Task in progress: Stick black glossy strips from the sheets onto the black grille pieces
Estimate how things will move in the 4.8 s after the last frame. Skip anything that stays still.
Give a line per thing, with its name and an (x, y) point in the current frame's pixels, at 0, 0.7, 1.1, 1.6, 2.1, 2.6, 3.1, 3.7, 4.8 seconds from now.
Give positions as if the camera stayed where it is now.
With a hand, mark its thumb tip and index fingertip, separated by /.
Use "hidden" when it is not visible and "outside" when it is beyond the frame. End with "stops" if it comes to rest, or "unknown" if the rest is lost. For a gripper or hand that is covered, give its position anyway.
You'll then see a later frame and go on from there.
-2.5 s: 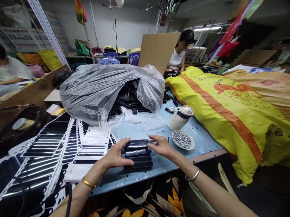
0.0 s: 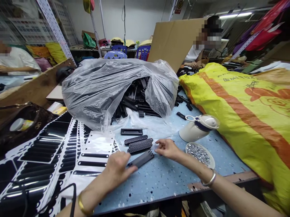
black grille piece: (141, 160) (144, 160) (144, 162) (144, 155) (144, 170) (141, 173) stops
black grille piece: (131, 131) (131, 131) (131, 131) (131, 131) (131, 131) (133, 131) (134, 139) (141, 152) (138, 151)
black grille piece: (136, 140) (136, 140) (136, 140) (136, 140) (142, 151) (139, 156) stops
black grille piece: (141, 143) (141, 143) (141, 143) (141, 143) (143, 156) (142, 160) stops
black grille piece: (140, 148) (140, 148) (140, 148) (140, 148) (143, 163) (141, 166) stops
left hand: (132, 162)/(129, 160) (130, 167)/(132, 160) (129, 167)/(133, 161) (130, 151)/(125, 146) (130, 158)/(133, 149) (128, 132)/(129, 130) (129, 144)/(132, 142) (127, 145)/(131, 145) (76, 142)/(84, 138)
right hand: (153, 151)/(151, 145) (151, 160)/(152, 154) (157, 164)/(154, 160) (155, 142)/(152, 140) (149, 146)/(147, 150) (156, 147)/(154, 148) (150, 135)/(148, 138) (156, 142)/(149, 145) (130, 206)/(127, 201)

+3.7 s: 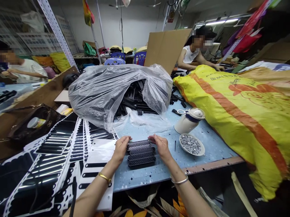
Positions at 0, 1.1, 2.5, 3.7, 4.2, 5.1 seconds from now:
black glossy strip: (94, 186) (94, 186) (92, 186) (137, 180) (144, 175) (145, 163)
white backing sheet with a few strips: (97, 172) (97, 172) (102, 165) (90, 149) stops
left hand: (129, 137)/(132, 138) (87, 132)/(92, 130) (92, 187)/(97, 188) (126, 174)/(124, 181) (134, 172)/(130, 178) (130, 168)/(130, 165)
right hand: (153, 133)/(148, 138) (133, 183)/(130, 180) (89, 184)/(98, 182) (153, 181)/(150, 174) (153, 175)/(147, 172) (154, 166)/(152, 165)

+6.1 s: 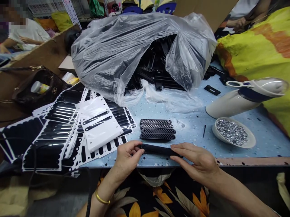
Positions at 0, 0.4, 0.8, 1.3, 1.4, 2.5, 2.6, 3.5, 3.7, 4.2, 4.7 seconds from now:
left hand: (142, 150)/(144, 144) (142, 150)/(144, 144) (142, 149)/(144, 144) (143, 144)/(143, 144) (143, 144)/(144, 143) (144, 150)/(145, 144) stops

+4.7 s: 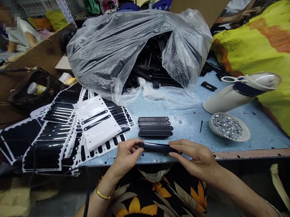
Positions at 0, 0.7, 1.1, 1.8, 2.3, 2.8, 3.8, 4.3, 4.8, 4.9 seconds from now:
left hand: (142, 148)/(144, 142) (142, 148)/(144, 142) (142, 148)/(144, 142) (144, 139)/(144, 143) (144, 144)/(145, 141) (143, 144)/(144, 143) stops
right hand: (172, 149)/(167, 148) (172, 149)/(166, 148) (172, 149)/(166, 148) (171, 150)/(165, 148) (171, 150)/(164, 148) (170, 149)/(166, 147) (171, 149)/(167, 144) (175, 150)/(175, 140) (166, 146)/(173, 137) (172, 146)/(175, 139)

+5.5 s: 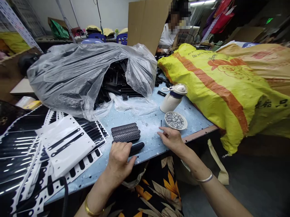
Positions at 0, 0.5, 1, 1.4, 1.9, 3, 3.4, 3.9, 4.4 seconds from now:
black glossy strip: (130, 149) (135, 148) (134, 148) (131, 149) (132, 151) (131, 152) (128, 152) (129, 151) (128, 155)
left hand: (133, 152)/(135, 146) (127, 152)/(130, 153) (127, 151)/(132, 151) (109, 155)/(113, 151) (116, 152)/(120, 154) (116, 152)/(121, 156) (113, 153)/(118, 149) (118, 157)/(121, 152) (118, 158)/(122, 153)
right hand: (159, 133)/(157, 131) (143, 147)/(140, 144) (143, 147)/(140, 147) (144, 146)/(140, 146) (143, 141)/(144, 148) (144, 150)/(141, 151) (142, 146)/(142, 150) (142, 146)/(141, 151) (137, 153)/(134, 160)

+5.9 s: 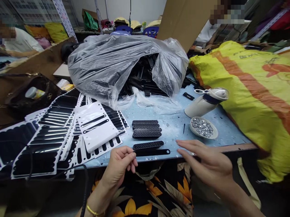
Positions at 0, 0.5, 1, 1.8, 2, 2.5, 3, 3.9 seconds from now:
black glossy strip: (151, 153) (156, 154) (146, 145) (145, 146) (145, 145) (145, 146) (149, 145) (150, 146)
left hand: (140, 151)/(135, 158) (137, 156)/(135, 152) (135, 149)/(137, 144) (135, 148)/(137, 143) (135, 148)/(137, 144) (135, 146)/(137, 144) (136, 143)/(137, 146) (136, 144)/(136, 147)
right hand: (177, 147)/(173, 144) (161, 154)/(156, 155) (153, 145)/(149, 144) (151, 145)/(148, 147) (150, 144)/(147, 147) (151, 144)/(148, 149) (150, 146)/(147, 146) (157, 149)/(153, 143)

